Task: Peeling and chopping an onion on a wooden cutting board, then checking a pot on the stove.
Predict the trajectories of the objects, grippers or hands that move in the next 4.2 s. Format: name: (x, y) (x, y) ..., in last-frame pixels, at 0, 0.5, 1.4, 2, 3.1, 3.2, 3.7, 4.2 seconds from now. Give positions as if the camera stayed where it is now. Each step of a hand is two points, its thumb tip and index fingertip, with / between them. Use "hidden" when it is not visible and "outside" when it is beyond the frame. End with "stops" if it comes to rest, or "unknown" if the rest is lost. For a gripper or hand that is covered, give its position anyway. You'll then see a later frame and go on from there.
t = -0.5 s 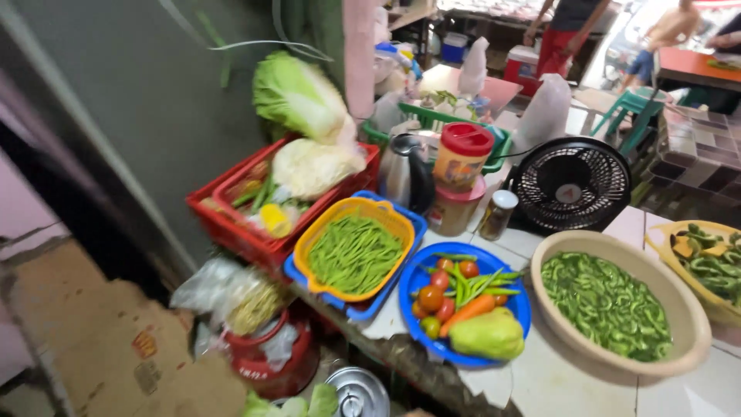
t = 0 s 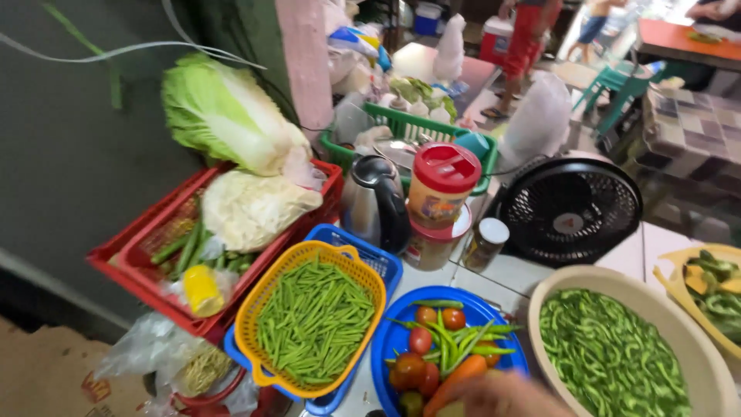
clear rectangular plastic container: (348, 117) (348, 117) (348, 117) (348, 117) (303, 113) (299, 114) (407, 322) outside
glass pot lid with metal rim: (395, 153) (395, 153) (414, 128) (424, 127) (402, 152) stops

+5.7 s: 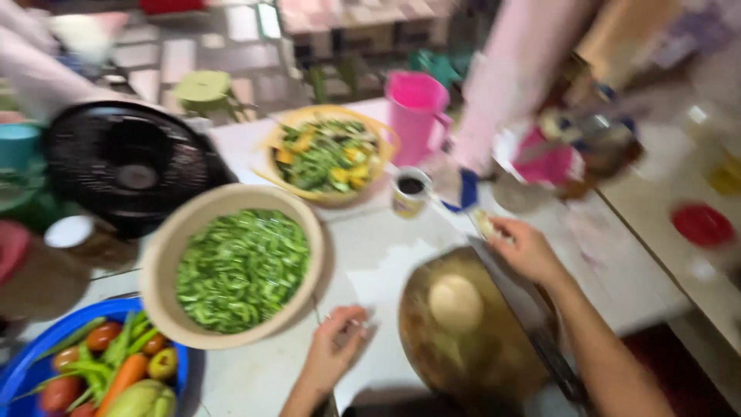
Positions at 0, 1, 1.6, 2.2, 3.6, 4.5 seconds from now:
metal spoon: (440, 162) (418, 179) (418, 183) (416, 188) hidden (88, 352)
left hand: (364, 329)/(367, 316) (358, 327)/(357, 314) (327, 395)/(332, 387) outside outside outside/(174, 413)
right hand: (491, 239)/(491, 218) (419, 180)/(413, 178) (420, 185)/(413, 183) (417, 184)/(412, 185) outside (436, 206)/(446, 178)

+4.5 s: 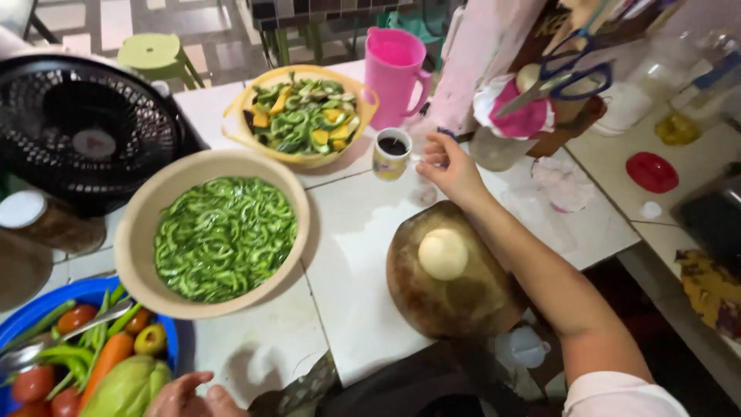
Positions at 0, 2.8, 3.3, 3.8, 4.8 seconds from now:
yellow and white coffee mug: (391, 154) hidden (415, 415) (401, 193) (394, 166)
left hand: (209, 388)/(172, 387) (295, 253)/(278, 243) (295, 253)/(282, 243) (289, 253)/(274, 244) (278, 253)/(266, 239)

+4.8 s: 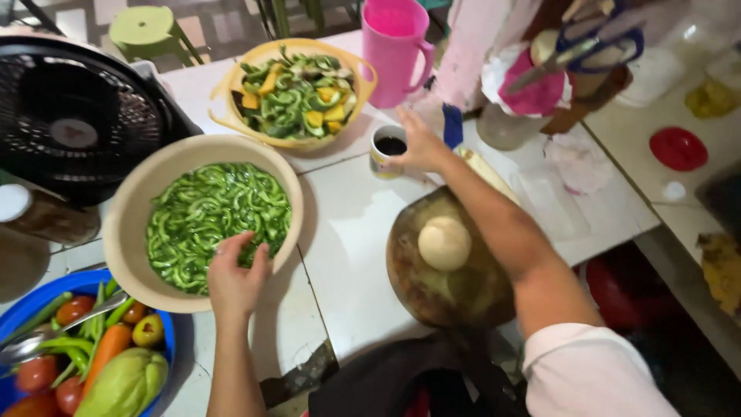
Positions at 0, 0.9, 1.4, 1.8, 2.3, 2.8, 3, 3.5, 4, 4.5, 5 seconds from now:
peeled white onion: (443, 243) (440, 264) (435, 260) (442, 253) (437, 251) (434, 261) (429, 262) (429, 263) (432, 268) stops
large kitchen knife with black handle: hidden (523, 237) (454, 247) (449, 250) (451, 266) (460, 247) (463, 239) (450, 245) (425, 233) (435, 233) (436, 241)
left hand: (265, 249)/(252, 234) (452, 280)/(433, 244) (447, 278)/(426, 243) (455, 277)/(441, 238) (442, 276)/(438, 237) (441, 279)/(434, 244) (437, 286)/(423, 245) (434, 283)/(422, 254) (437, 283)/(448, 242) (477, 297)/(468, 245) (431, 262)/(427, 263)
right hand: (386, 166)/(397, 106) (540, 289)/(535, 266) (502, 291)/(488, 270) (490, 288)/(476, 267) (472, 299)/(466, 294) (473, 289)/(476, 282) (481, 293)/(479, 274) (489, 295)/(497, 280) (462, 284)/(469, 267) (463, 278)/(478, 269) (473, 293)/(489, 289)

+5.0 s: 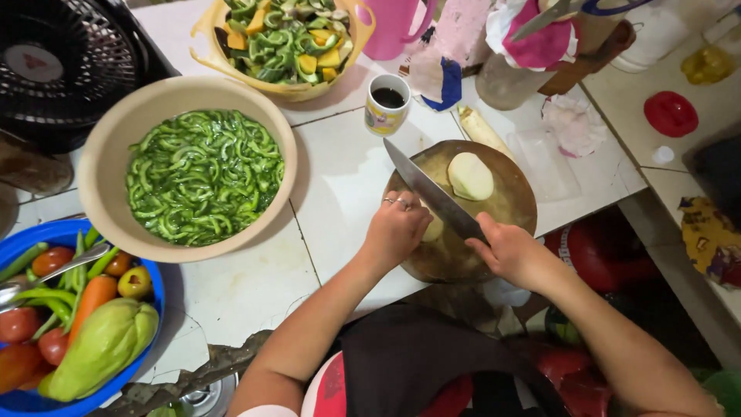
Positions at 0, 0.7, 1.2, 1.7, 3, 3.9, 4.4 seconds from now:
peeled white onion: (430, 227) (430, 230) (429, 227) (432, 229) (425, 215) (439, 209) (440, 212)
large kitchen knife with black handle: (435, 195) (418, 187) (413, 186) (430, 200) (412, 201) (476, 206) (473, 208)
left hand: (428, 217)/(424, 219) (430, 221)/(428, 219) (430, 221)/(427, 218) (429, 217)/(424, 217) (421, 221)/(417, 221) (446, 235)/(438, 187) (446, 241)/(432, 188)
right hand: (469, 246)/(485, 243) (448, 239)/(459, 227) (443, 238)/(455, 230) (471, 253)/(485, 250) (447, 258)/(460, 250) (493, 263)/(510, 266) (493, 266)/(505, 260)

